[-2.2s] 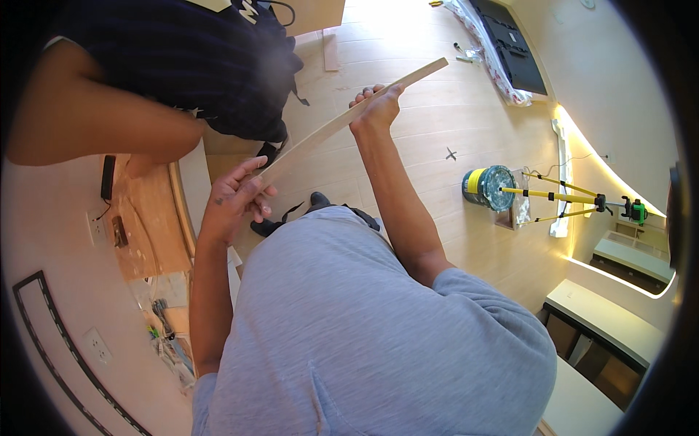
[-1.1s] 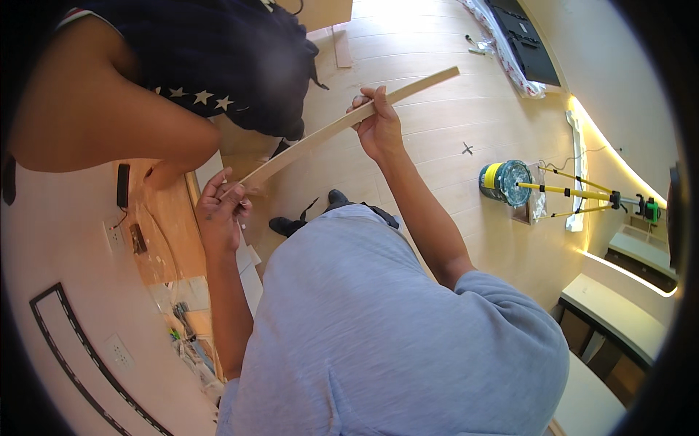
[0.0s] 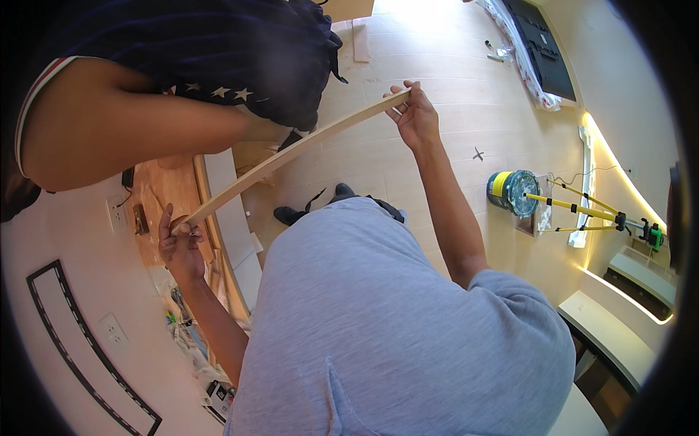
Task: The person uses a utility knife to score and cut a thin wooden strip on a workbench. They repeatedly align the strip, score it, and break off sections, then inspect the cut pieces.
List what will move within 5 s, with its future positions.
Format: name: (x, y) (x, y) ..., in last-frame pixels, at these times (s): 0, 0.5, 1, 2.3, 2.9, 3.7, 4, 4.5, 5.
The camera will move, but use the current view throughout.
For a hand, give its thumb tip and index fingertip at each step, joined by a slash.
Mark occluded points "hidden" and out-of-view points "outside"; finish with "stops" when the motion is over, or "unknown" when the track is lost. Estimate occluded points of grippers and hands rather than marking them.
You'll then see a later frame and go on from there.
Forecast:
thin wooden strip: (284, 156) (224, 202) (200, 227) (213, 222) (180, 241) (118, 242) (107, 199) (99, 197) (74, 166)
left hand: (183, 224)/(172, 206) (152, 267)/(145, 255) (155, 285)/(145, 276) (163, 287)/(162, 280) (179, 298)/(175, 292) (188, 295)/(187, 290) (193, 257)/(191, 254) (179, 229)/(174, 224) (173, 210)/(170, 213)
right hand: (418, 85)/(403, 86) (377, 100)/(370, 100) (353, 120)/(347, 103) (323, 131)/(314, 119) (272, 140)/(259, 123) (204, 88)/(202, 82) (187, 78)/(195, 70) (160, 107)/(161, 106) (134, 110)/(136, 112)

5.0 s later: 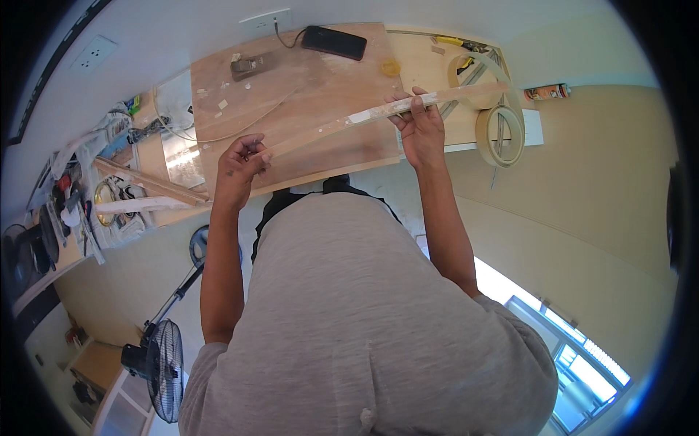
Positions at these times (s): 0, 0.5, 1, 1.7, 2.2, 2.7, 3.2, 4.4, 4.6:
thin wooden strip: (377, 112) (404, 109) (340, 127) (286, 126) stops
small wooden hand plane: (253, 65) (253, 65) (253, 65) (253, 65) (255, 58) (244, 120) (231, 129) (205, 173) (207, 166)
left hand: (267, 156)/(263, 139) (274, 171)/(268, 153) (218, 165)/(213, 149) (234, 91)/(231, 67) (252, 67)/(250, 51) (243, 139)/(241, 82) (232, 145)/(238, 82) (204, 176)/(211, 119) (204, 166)/(206, 119)
right hand: (418, 98)/(413, 91) (407, 98)/(397, 98) (350, 123)/(342, 132) (335, 150)/(346, 123) (323, 150)/(338, 126) (263, 128)/(272, 88) (253, 132)/(254, 126) (263, 119)/(257, 110) (241, 120)/(253, 103)

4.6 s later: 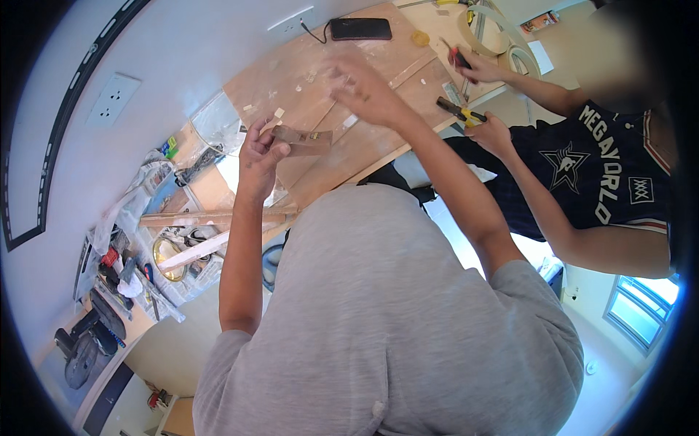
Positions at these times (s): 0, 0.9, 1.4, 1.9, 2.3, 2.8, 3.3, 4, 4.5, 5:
thin wooden strip: (352, 120) (352, 120) (352, 120) (352, 120) (383, 121) (368, 128) (368, 124) (383, 108) (371, 120) (368, 120)
small wooden hand plane: (303, 142) (293, 125) (317, 148) (266, 165) (265, 188) (291, 192) (308, 182) (359, 133) (311, 171) (319, 162)
left hand: (294, 148)/(273, 114) (274, 125)/(295, 122) (293, 130)/(319, 130) (264, 172)/(271, 154) (271, 195)/(257, 186) (289, 202)/(273, 184) (307, 197)/(302, 171) (352, 150)/(357, 121) (303, 189)/(304, 160) (309, 179)/(314, 151)
right hand: (325, 90)/(325, 78) (363, 76)/(345, 58) (312, 123)/(311, 120) (380, 170)/(379, 156) (351, 171)/(341, 144) (365, 119)/(370, 98) (369, 118)/(386, 87) (387, 106)/(387, 87) (380, 116)/(377, 106) (385, 115)/(379, 104)

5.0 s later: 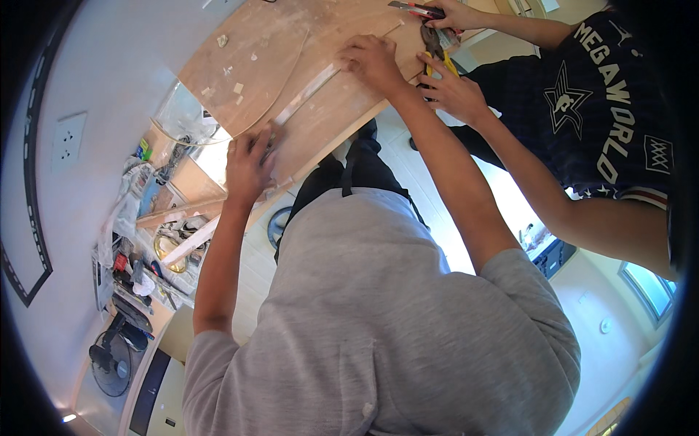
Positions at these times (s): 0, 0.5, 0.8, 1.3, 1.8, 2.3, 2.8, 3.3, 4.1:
thin wooden strip: (317, 82) (325, 80) (318, 84) (330, 78) (372, 51) (351, 65) (332, 92) (309, 106) (297, 90)
small wooden hand plane: (269, 142) (300, 107) (265, 139) (274, 129) (350, 69) (324, 88) (361, 51) (325, 82) outside
left hand: (272, 156)/(268, 126) (298, 123)/(300, 94) (268, 157)/(267, 127) (276, 143)/(277, 112) (348, 84)/(353, 57) (322, 103)/(329, 75) (365, 62)/(361, 36) (321, 96)/(324, 67) (348, 9)/outside
right hand: (345, 69)/(335, 59) (344, 72)/(337, 56) (358, 57)/(359, 49) (376, 49)/(379, 41) (385, 41)/(388, 34) (381, 38)/(384, 32) (372, 83)/(383, 61) (270, 151)/(273, 134) (266, 143)/(262, 119)

